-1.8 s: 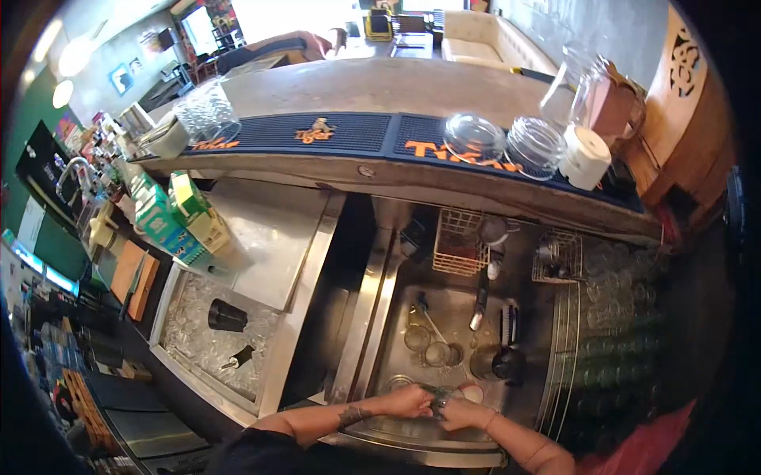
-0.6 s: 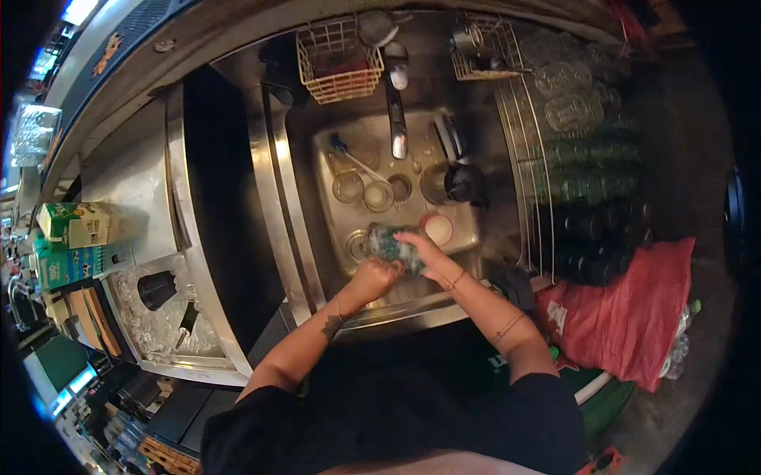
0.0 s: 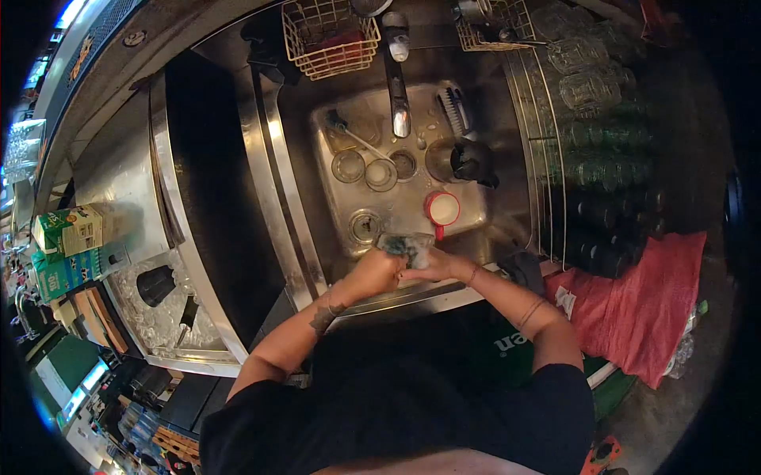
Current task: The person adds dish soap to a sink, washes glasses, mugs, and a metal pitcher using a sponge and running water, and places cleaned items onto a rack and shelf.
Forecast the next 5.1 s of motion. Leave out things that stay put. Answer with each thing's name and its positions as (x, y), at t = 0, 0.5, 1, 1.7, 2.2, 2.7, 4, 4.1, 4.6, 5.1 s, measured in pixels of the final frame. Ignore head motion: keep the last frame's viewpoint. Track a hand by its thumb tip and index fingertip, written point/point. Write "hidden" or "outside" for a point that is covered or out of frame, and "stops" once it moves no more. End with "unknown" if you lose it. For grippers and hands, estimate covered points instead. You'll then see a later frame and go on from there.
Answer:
clear faceted glass tumbler: (395, 248) (395, 233) (398, 234) (404, 209) (404, 210) stops
dark green scouring sponge: (411, 251) (430, 214) (439, 244) hidden hidden (424, 186) (351, 117) stops
long metal spoon: (420, 131) (420, 131) (420, 131) (420, 131) (409, 111) hidden (337, 155) (336, 155) (330, 153) (325, 152)
chrome faucet lever: (397, 42) (397, 42) (397, 42) (397, 42) (397, 42) (397, 42) (397, 42) (397, 42) (412, 43) (399, 25)
left hand: (401, 272)/(399, 269) (411, 245)/(412, 241) (405, 262)/(406, 254) (405, 148)/(410, 143) (420, 131)/(422, 127) (412, 140)/(412, 131) (345, 165)/(347, 166) (338, 155)/(338, 157) (342, 139)/(340, 134) (350, 176)/(354, 156)
right hand: (403, 277)/(403, 272) (409, 222)/(417, 217) (430, 213)/(427, 217) (411, 214)/(412, 216) (413, 213)/(423, 217) (421, 197)/(429, 196) (369, 108)/(367, 115) (385, 92)/(381, 98) (420, 27)/(410, 26) (395, 143)/(390, 146)

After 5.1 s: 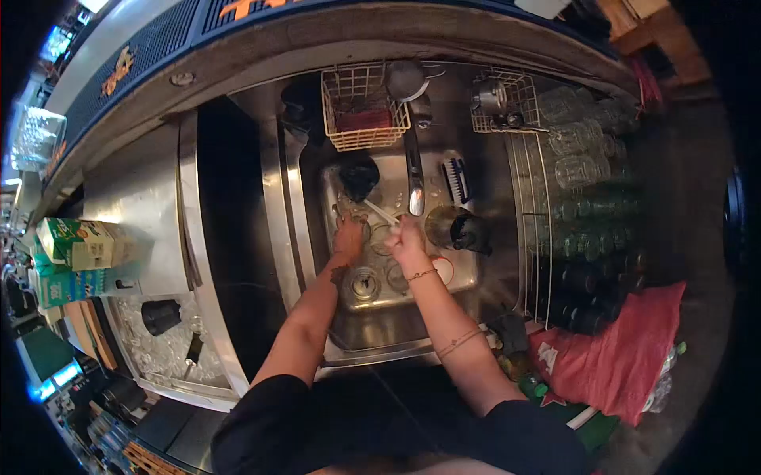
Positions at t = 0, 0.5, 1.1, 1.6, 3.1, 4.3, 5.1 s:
clear drinking glass: (356, 230) (385, 252) (408, 239) (399, 239) (411, 234) (401, 241) (409, 255)
left hand: (357, 238)/(363, 219) (404, 251)/(399, 228) (412, 265)/(414, 222) (412, 260)/(422, 227) (384, 206)/(397, 215) (394, 212)/(401, 213) (408, 262)/(414, 269)
right hand: (404, 214)/(399, 216) (383, 269)/(390, 246) (415, 259)/(414, 241) (379, 239)/(374, 243) (396, 242)/(415, 219) (387, 263)/(380, 249) (416, 230)/(418, 252)

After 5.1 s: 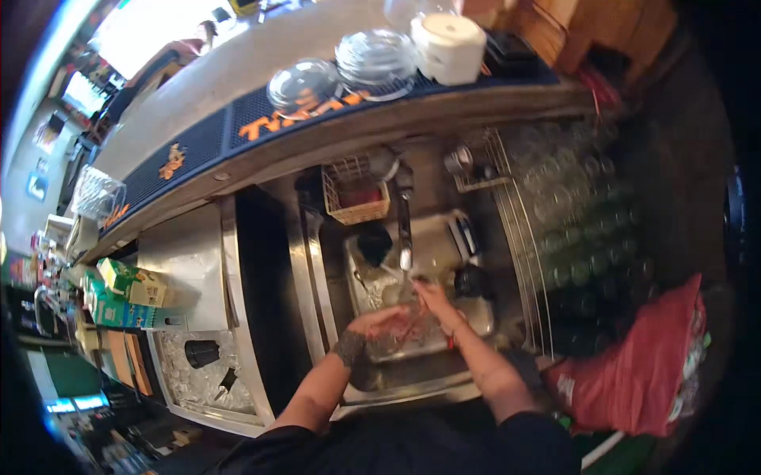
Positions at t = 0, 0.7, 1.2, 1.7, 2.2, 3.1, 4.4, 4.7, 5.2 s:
clear drinking glass: (410, 304) (409, 300) (403, 292) (400, 290) (420, 269) (610, 231) hidden hidden hidden
clear drinking glass: hidden hidden hidden hidden (397, 300) (408, 290) (408, 275) (413, 285) (401, 296)
left hand: (406, 309)/(417, 316) (411, 276)/(413, 270) (417, 309)/(401, 270) (403, 312)/(401, 290) (402, 301)/(403, 288) (421, 306)/(407, 276) (413, 288)/(398, 255) (419, 302)/(412, 267) (400, 314)/(406, 286)
right hand: (415, 283)/(419, 302) (419, 260)/(412, 262) (408, 270)/(392, 277) (413, 265)/(401, 272) (412, 267)/(433, 260) (581, 231)/(626, 216) (527, 213)/(539, 195) (404, 305)/(425, 275) (411, 308)/(404, 300)

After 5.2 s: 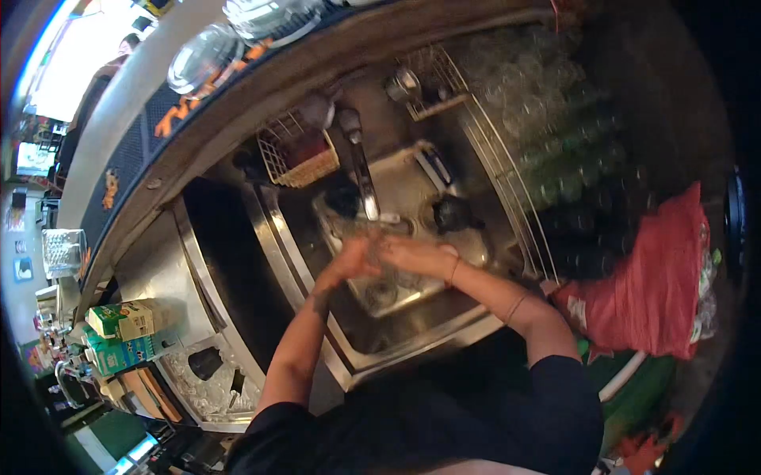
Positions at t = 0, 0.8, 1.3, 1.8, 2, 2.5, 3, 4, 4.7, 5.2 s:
clear faceted glass tumbler: (408, 275) (408, 275) (408, 275) (408, 275) (408, 275) (408, 275) (408, 275) hidden (403, 260) (406, 251)
clear drinking glass: (378, 247) (387, 251) (388, 244) (390, 243) (386, 257) (388, 249) (389, 245) (396, 221) (598, 156) (621, 58)
left hand: (383, 267)/(381, 235) (383, 271)/(389, 237) (394, 264)/(391, 246) (386, 226)/(399, 229) (382, 217)/(389, 212) (379, 219)/(371, 218) (397, 262)/(381, 226) (402, 285)/(406, 266) (391, 255)/(389, 240) (385, 235)/(393, 241)
right hand: (392, 258)/(382, 251) (386, 278)/(386, 275) (387, 230)/(392, 243) (397, 213)/(392, 217) (386, 219)/(379, 220) (386, 225)/(386, 213) (394, 227)/(386, 226) (389, 217)/(392, 214) (567, 164)/(620, 130) (606, 50)/(638, 55)

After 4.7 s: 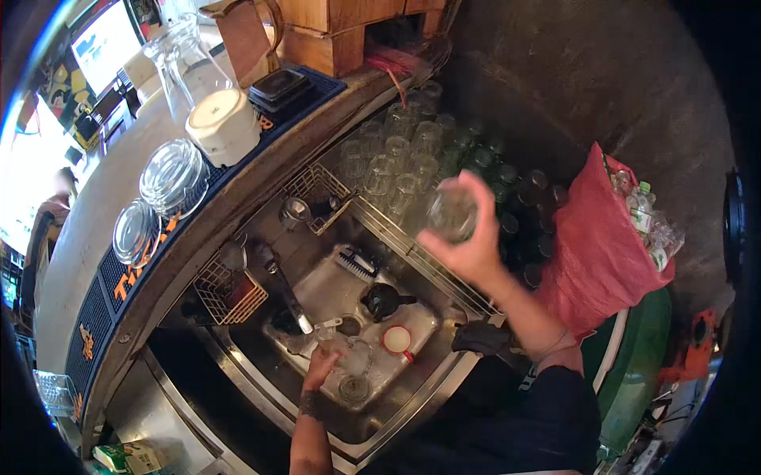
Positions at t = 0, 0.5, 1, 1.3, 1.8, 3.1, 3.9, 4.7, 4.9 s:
clear faceted glass tumbler: (354, 355) (353, 347) (329, 339) (329, 339) (334, 348) (342, 345) (344, 350) (344, 336) (342, 352)
clear drinking glass: (452, 213) (471, 93) (438, 113) (437, 125) hidden hidden hidden hidden hidden
left hand: (342, 355)/(336, 342) (329, 340)/(340, 342) (344, 345)/(319, 333) (342, 352)/(310, 332) (350, 365)/(330, 339) (348, 359)/(332, 353) (320, 339)/(328, 333) (342, 354)/(339, 346) (329, 360)/(341, 355)
right hand: (429, 232)/(462, 179) (454, 95)/(486, 79) (428, 120)/(446, 101) (442, 122)/(441, 103) (352, 349)/(348, 346) (327, 337)/(334, 345) (325, 345)/(333, 333) (351, 333)/(352, 343) (382, 350)/(385, 339)

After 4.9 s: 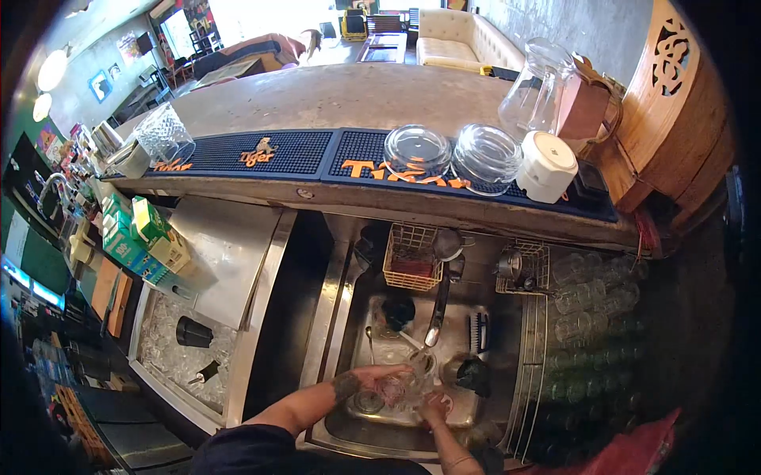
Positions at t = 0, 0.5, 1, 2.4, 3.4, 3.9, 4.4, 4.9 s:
clear faceted glass tumbler: (410, 374) (391, 393) (401, 326) (312, 123) stops
red mug with white interior: (438, 404) (438, 407) (392, 390) (395, 375) (404, 362) (408, 376) (404, 357) (413, 370)
left hand: (404, 371)/(409, 376) (393, 408)/(406, 379) (393, 363)/(399, 292) (384, 358)/(400, 366) (406, 361)/(409, 350) (412, 384)/(418, 365) (406, 357)/(411, 351) (400, 364)/(414, 365)
right hand: (423, 401)/(434, 396) (432, 401)/(450, 392) (386, 395)/(400, 373) (393, 379)/(410, 368) (419, 346)/(415, 352) (412, 354)/(416, 362) (419, 352)/(416, 349) (431, 361)/(416, 360)

